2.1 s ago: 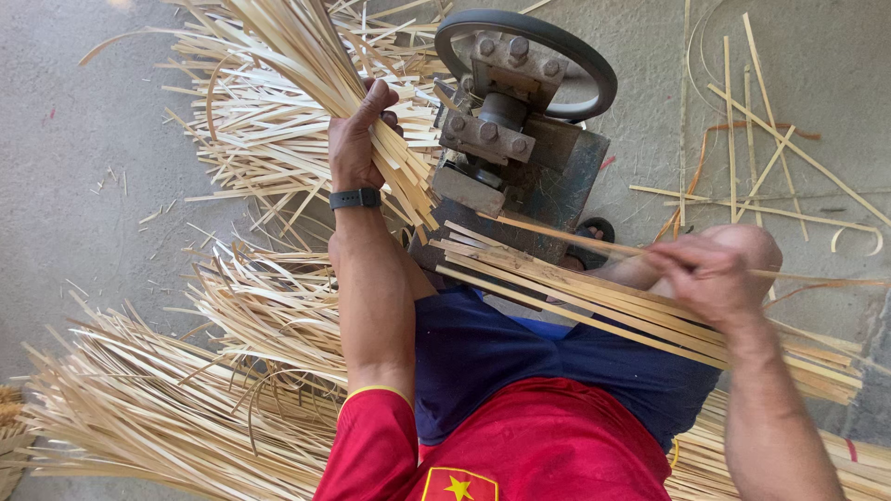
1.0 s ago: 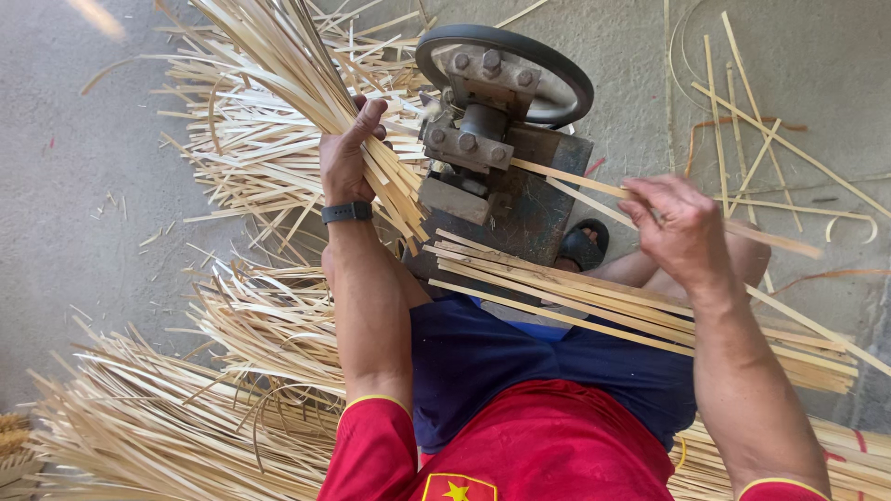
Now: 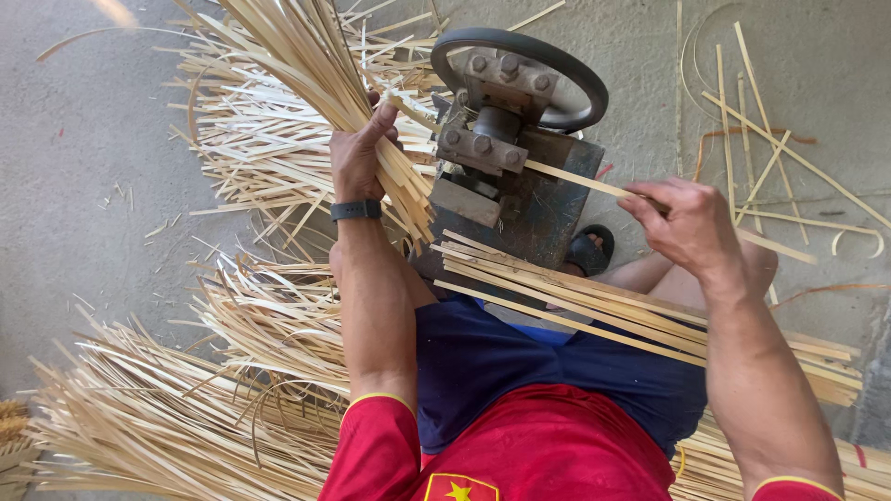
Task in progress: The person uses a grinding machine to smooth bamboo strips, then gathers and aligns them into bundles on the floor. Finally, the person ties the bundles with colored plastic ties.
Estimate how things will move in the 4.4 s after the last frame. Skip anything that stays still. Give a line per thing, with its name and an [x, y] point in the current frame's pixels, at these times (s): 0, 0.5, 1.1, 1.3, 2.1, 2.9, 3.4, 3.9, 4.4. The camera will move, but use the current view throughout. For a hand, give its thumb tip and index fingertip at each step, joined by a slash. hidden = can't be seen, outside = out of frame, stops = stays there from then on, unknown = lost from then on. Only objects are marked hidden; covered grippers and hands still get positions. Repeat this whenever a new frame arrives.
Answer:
bundle of thin bamboo shavings: [337, 95] [336, 94] [304, 104] [323, 97] [273, 112] [314, 100] [310, 99] [324, 99] [322, 100]
flat bamboo strip: [626, 196] [281, 86] hidden hidden hidden hidden hidden hidden hidden
flat bamboo strip: hidden [663, 287] [697, 222] [596, 189] hidden hidden hidden hidden hidden
flat bamboo strip: hidden hidden hidden hidden hidden [704, 217] [553, 164] hidden hidden
flat bamboo strip: hidden hidden hidden hidden hidden hidden hidden [653, 291] [725, 231]
left hand: [388, 104]/[373, 93] [381, 100]/[376, 90] [345, 103]/[342, 101] [382, 102]/[369, 99] [307, 97]/[325, 109] [360, 99]/[355, 95] [356, 102]/[349, 97] [368, 102]/[357, 98] [378, 107]/[363, 96]
right hand: [616, 202]/[620, 187] [639, 288]/[639, 277] [668, 219]/[676, 212] [668, 225]/[685, 205] [756, 243]/[765, 233] [691, 215]/[695, 210] [614, 248]/[618, 237] [634, 281]/[635, 276] [741, 235]/[745, 236]

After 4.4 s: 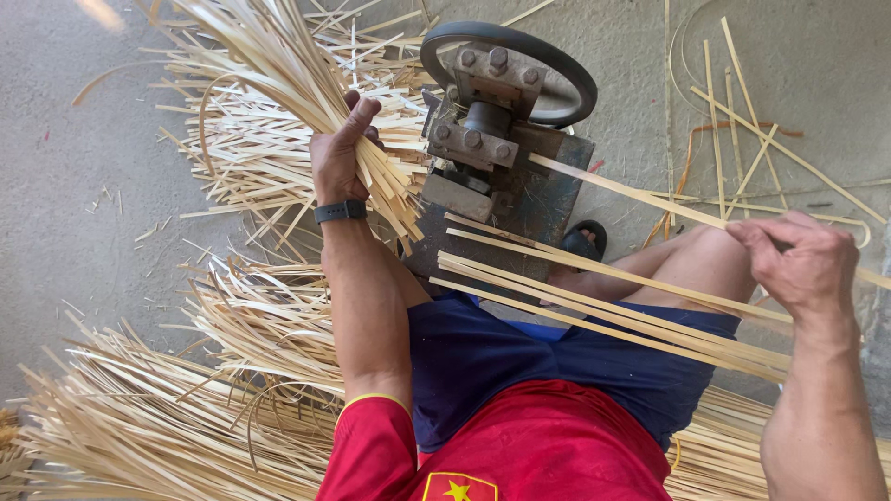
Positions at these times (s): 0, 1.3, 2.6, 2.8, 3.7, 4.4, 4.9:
bundle of thin bamboo shavings: [312, 97] [265, 103] [310, 95] [316, 95] stops
curled bamboo strip: hidden hidden hidden hidden [624, 191] [513, 104] [513, 104]
flat bamboo strip: hidden hidden hidden hidden hidden [641, 298] [701, 213]
left hand: [369, 103]/[354, 93] [310, 97]/[315, 92] [366, 102]/[350, 93] [368, 100]/[352, 91] [386, 102]/[367, 92] [384, 104]/[366, 93] [377, 102]/[360, 92]
right hand: [732, 226]/[737, 227] [677, 260]/[679, 253] [657, 263]/[656, 247] [674, 286]/[675, 253] [605, 199]/[616, 178] [630, 298]/[627, 292] [690, 217]/[699, 209]

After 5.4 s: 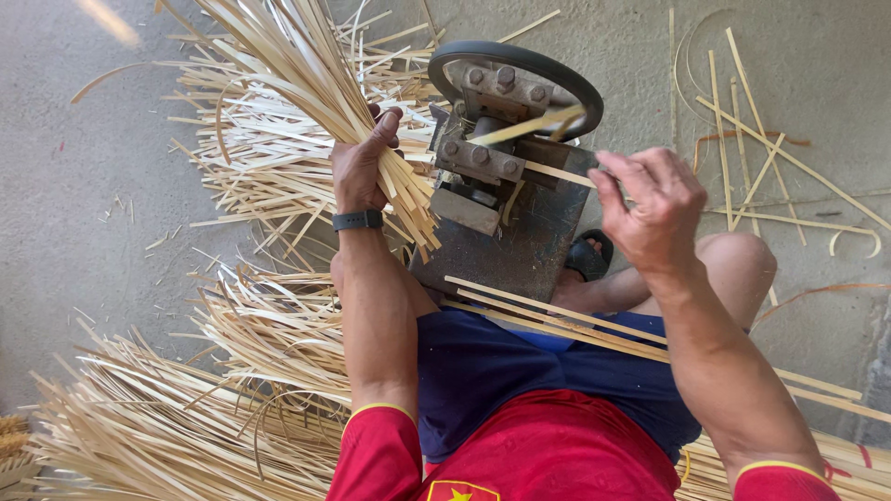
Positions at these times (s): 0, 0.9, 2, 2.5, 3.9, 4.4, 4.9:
bundle of thin bamboo shavings: [338, 109] [336, 111] [336, 110] [336, 109] [323, 112] [296, 100] [150, 70]
curled bamboo strip: [526, 127] [875, 82] [869, 129] stops
flat bamboo strip: hidden hidden [604, 190] [361, 95] hidden hidden hidden
flat bamboo strip: hidden hidden hidden hidden [655, 313] [732, 228] [707, 240]
left hand: [390, 116]/[377, 104] [387, 115]/[368, 106] [392, 114]/[377, 109] [381, 108]/[377, 106] [368, 108]/[362, 99] [358, 98]/[353, 92] [209, 52]/[220, 58]
right hand: [592, 170]/[600, 161] [805, 216]/[837, 197] [635, 229]/[651, 206] [625, 311]/[628, 305] [649, 313]/[645, 312] [750, 239]/[757, 232] [630, 225]/[631, 200]

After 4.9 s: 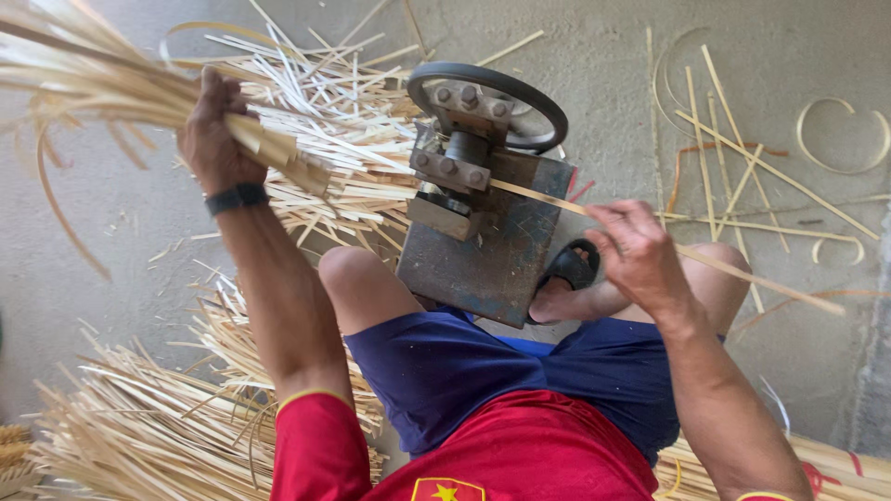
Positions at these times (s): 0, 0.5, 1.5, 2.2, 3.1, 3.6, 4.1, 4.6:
bundle of thin bamboo shavings: [153, 95] [320, 189] [271, 337] stops
flat bamboo strip: hidden hidden [493, 256] [513, 166] [708, 234] [546, 196] hidden hidden
left hand: [207, 79]/[217, 83] [387, 257]/[370, 232] [278, 338]/[231, 367] [344, 259]/[339, 251] [367, 202]/[360, 191] [357, 185]/[359, 179] [377, 142]/[389, 139] [331, 158]/[328, 155]
right hand: [592, 231]/[591, 207] [394, 240]/[365, 229] [471, 264]/[464, 252] [647, 138]/[679, 149] [697, 234]/[711, 232] [596, 215]/[603, 202] [597, 262]/[602, 266] [623, 246]/[622, 232]

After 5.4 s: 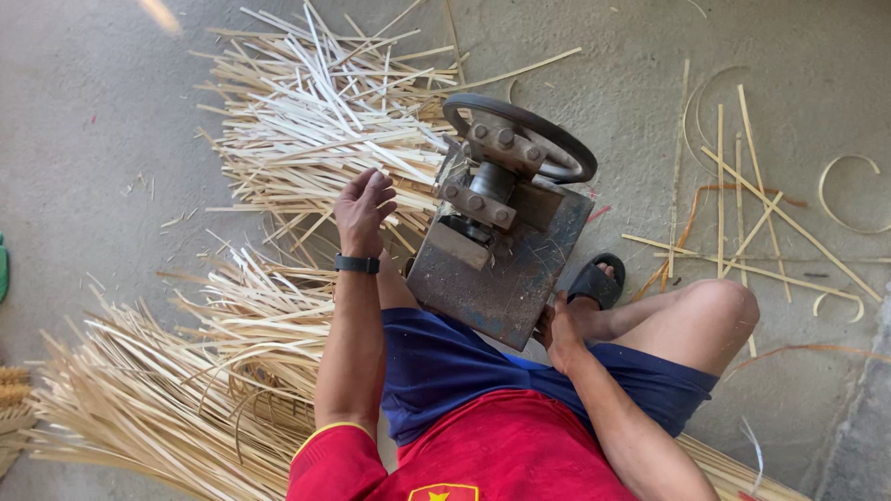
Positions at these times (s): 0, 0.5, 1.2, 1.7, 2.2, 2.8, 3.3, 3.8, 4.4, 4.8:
left hand: [376, 176]/[375, 171] [364, 156]/[365, 151] outside unknown
right hand: [561, 292]/[529, 302] [585, 276]/[560, 288] outside unknown

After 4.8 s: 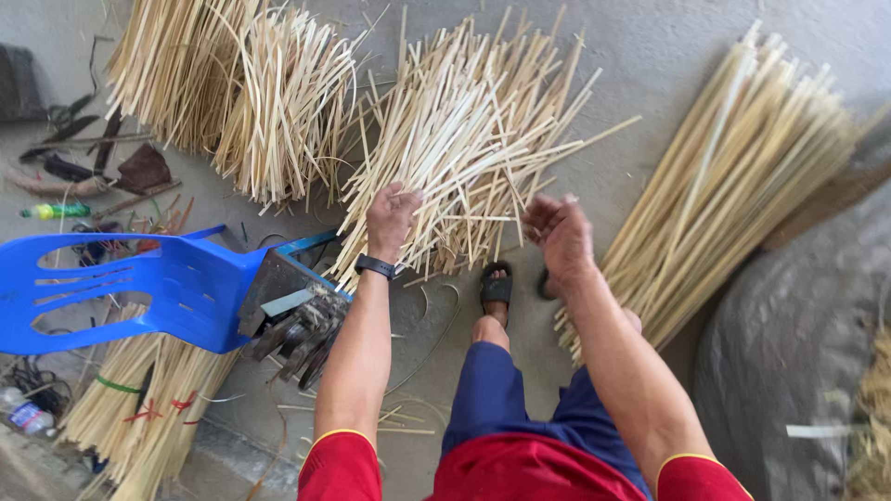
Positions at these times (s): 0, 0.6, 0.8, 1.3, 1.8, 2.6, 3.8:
bundle of smoothed bamboo strips: hidden [460, 141] [453, 140] [487, 144] [496, 155] [516, 151] [557, 139]
left hand: [419, 195]/[402, 189] [436, 176]/[383, 147] [442, 175]/[396, 153] [488, 180]/[469, 162] [475, 161]/[432, 149] [497, 146]/[456, 119] [538, 173]/[518, 144]
right hand: [567, 198]/[538, 203] [460, 171]/[464, 185] [451, 153]/[452, 166] [471, 148]/[475, 158] [500, 155]/[507, 160] [540, 145]/[570, 140] [544, 144]/[552, 141]

